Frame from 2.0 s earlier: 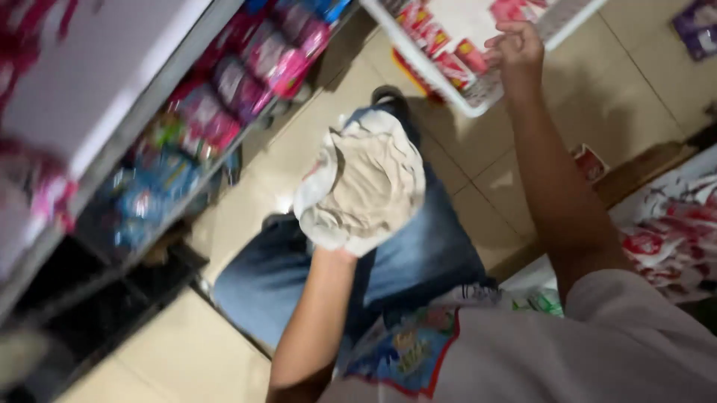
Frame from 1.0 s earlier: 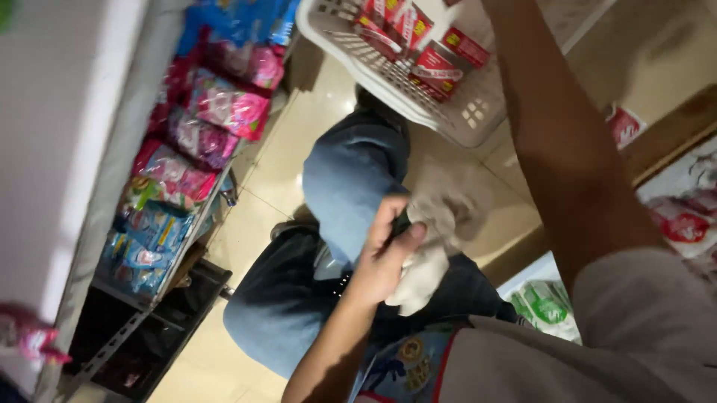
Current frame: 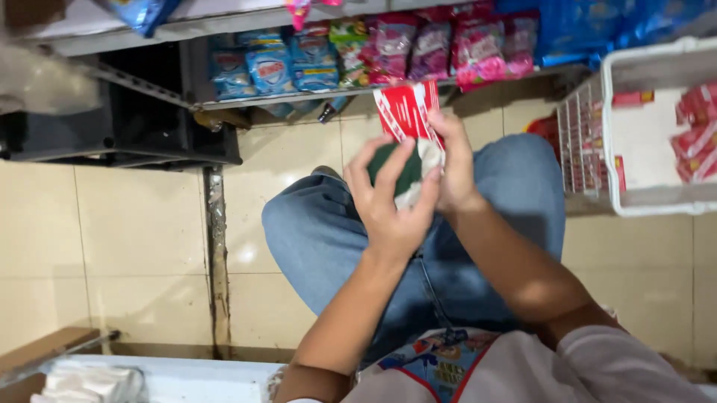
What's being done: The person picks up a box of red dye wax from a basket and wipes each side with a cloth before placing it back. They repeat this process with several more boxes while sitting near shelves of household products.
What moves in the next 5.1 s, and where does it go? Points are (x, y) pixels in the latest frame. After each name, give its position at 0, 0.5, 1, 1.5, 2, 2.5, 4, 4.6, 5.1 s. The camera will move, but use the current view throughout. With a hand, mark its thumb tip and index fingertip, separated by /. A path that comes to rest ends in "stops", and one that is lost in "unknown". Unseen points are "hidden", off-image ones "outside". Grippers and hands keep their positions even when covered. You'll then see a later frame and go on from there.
white cloth with dark green pad: (406, 171) (413, 195) (429, 206) (430, 198) (417, 203) (430, 209) (487, 187) (430, 183) (409, 179)
red dye wax box: (409, 116) (438, 136) (445, 137) (447, 151) (433, 143) (449, 144) (494, 163) (443, 149) (449, 171)
left hand: (435, 170)/(402, 140) (434, 192)/(420, 158) (451, 209)/(440, 172) (439, 196)/(418, 180) (424, 194)/(406, 172) (447, 198)/(427, 173) (498, 187)/(492, 163) (450, 196)/(443, 166) (439, 184)/(418, 156)
right hand: (436, 117)/(400, 115) (474, 124)/(438, 110) (479, 130)/(438, 119) (470, 154)/(423, 132) (451, 139)/(409, 124) (473, 142)/(432, 120) (529, 152)/(481, 140) (449, 157)/(441, 129) (459, 174)/(457, 138)

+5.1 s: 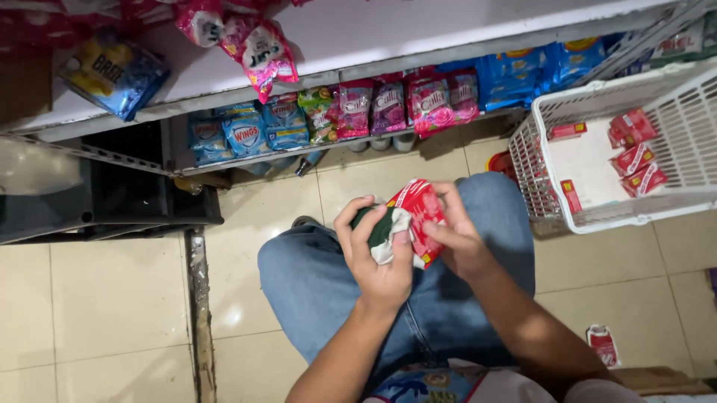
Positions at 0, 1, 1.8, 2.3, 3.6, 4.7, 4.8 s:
white cloth with dark green pad: (382, 232) (407, 242) (384, 208) (384, 214) (346, 212) (370, 226) (371, 221)
red dye wax box: (419, 219) (412, 203) (418, 217) (405, 218) (377, 240) (410, 222) (409, 226)
left hand: (409, 233)/(387, 211) (425, 241)/(411, 215) (411, 213)/(396, 190) (404, 216)/(389, 188) (355, 209)/(341, 194) (392, 234)/(378, 205) (390, 229)/(374, 201)
right hand: (428, 222)/(422, 190) (454, 203)/(423, 172) (438, 203)/(404, 176) (419, 209)/(398, 179) (398, 217)/(383, 185) (423, 204)/(391, 177) (421, 207)/(389, 179)

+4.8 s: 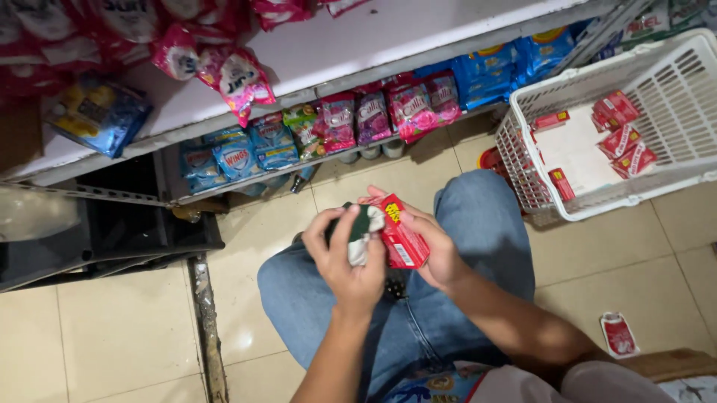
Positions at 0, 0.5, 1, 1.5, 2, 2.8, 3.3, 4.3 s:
white cloth with dark green pad: (358, 231) (373, 210) (381, 211) (367, 213) (392, 246) (363, 232) (338, 209) (358, 233)
red dye wax box: (398, 232) (410, 219) (403, 211) (392, 203) (393, 193) (421, 213) (416, 200) (426, 225)
left hand: (378, 236)/(359, 211) (395, 228)/(383, 194) (399, 225)/(385, 191) (387, 224)/(372, 194) (400, 251)/(388, 223) (371, 240)/(364, 208) (355, 226)/(349, 195) (373, 259)/(374, 232)
right hand: (406, 212)/(374, 187) (427, 190)/(384, 172) (427, 185)/(397, 156) (400, 199)/(409, 150) (398, 193)/(402, 158) (430, 225)/(406, 190) (413, 238)/(399, 157) (422, 271)/(394, 189)

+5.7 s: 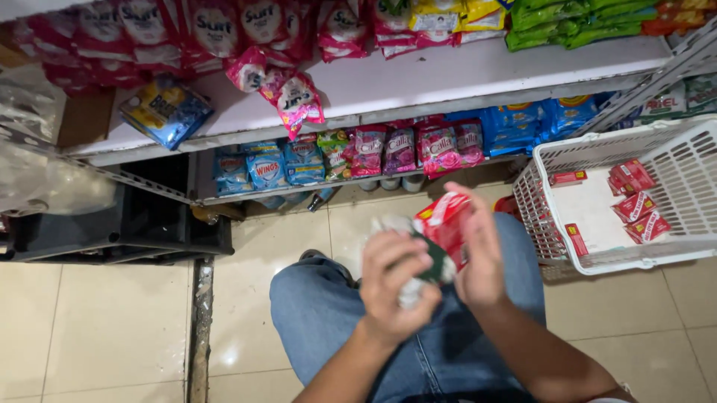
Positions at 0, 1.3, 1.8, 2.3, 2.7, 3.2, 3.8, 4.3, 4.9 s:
white cloth with dark green pad: (419, 264) (381, 236) (389, 258) (395, 252) (391, 222) (399, 230) (413, 267) stops
red dye wax box: (446, 225) (434, 188) (426, 200) (415, 227) (423, 242) (421, 239) (418, 219) (415, 229) (423, 221)
left hand: (443, 287)/(434, 265) (406, 249)/(396, 232) (405, 262)/(393, 244) (403, 258)/(391, 235) (410, 238)/(402, 212) (412, 243)/(405, 215) (412, 270)/(407, 244) (419, 274)/(413, 251) (428, 278)/(421, 256)
right hand: (488, 210)/(460, 184) (471, 186)/(426, 169) (464, 197)/(426, 167) (434, 229)/(399, 188) (445, 216)/(408, 193) (443, 217)/(410, 201) (436, 207)/(402, 195) (434, 210)/(399, 198) (448, 206)/(414, 190)

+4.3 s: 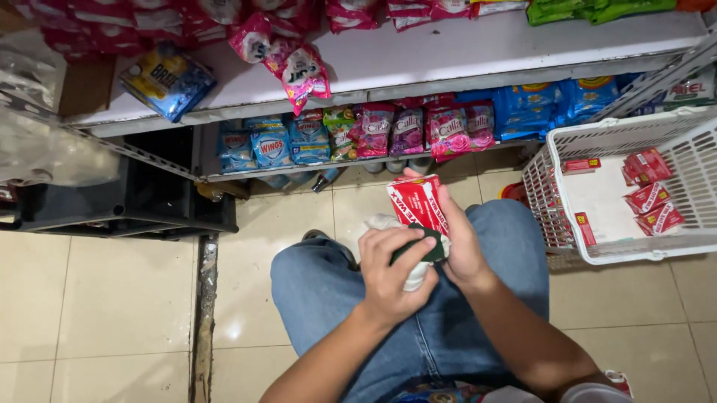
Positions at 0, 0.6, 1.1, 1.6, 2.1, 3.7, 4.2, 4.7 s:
white cloth with dark green pad: (414, 252) (416, 251) (377, 218) (364, 223) (378, 256) (428, 287) (409, 291) (415, 286)
red dye wax box: (420, 209) (429, 202) (421, 206) (419, 242) (459, 148) hidden hidden outside
left hand: (423, 256)/(417, 232) (432, 260)/(426, 238) (385, 229)/(376, 208) (376, 235)/(371, 216) (377, 256)/(380, 237) (422, 263)/(429, 216) (410, 270)/(422, 234) (407, 255)/(414, 236)
right hand: (442, 190)/(405, 177) (457, 186)/(421, 169) (413, 237)/(416, 173) (410, 273)/(403, 214) (485, 141)/(462, 114) unknown

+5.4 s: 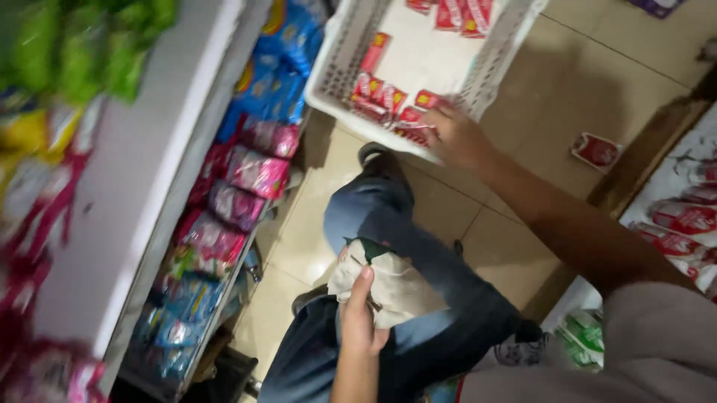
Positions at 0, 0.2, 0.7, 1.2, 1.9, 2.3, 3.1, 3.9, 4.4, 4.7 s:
white cloth with dark green pad: (381, 285) (400, 244) (409, 190) (349, 211) outside outside outside outside outside outside
red dye wax box: (431, 103) (426, 109) (413, 122) (374, 171) (303, 377) (290, 393) outside outside outside outside
left hand: (365, 265)/(370, 242) (388, 226)/(374, 204) (399, 177)/(392, 159) (343, 208)/(325, 195) outside outside outside outside outside outside
right hand: (424, 127)/(421, 118) (419, 116)/(413, 104) (406, 112)/(420, 96) (388, 171)/(370, 144) (307, 352)/(276, 357) (298, 369)/(278, 375) outside/(261, 389) outside/(211, 390) outside outside

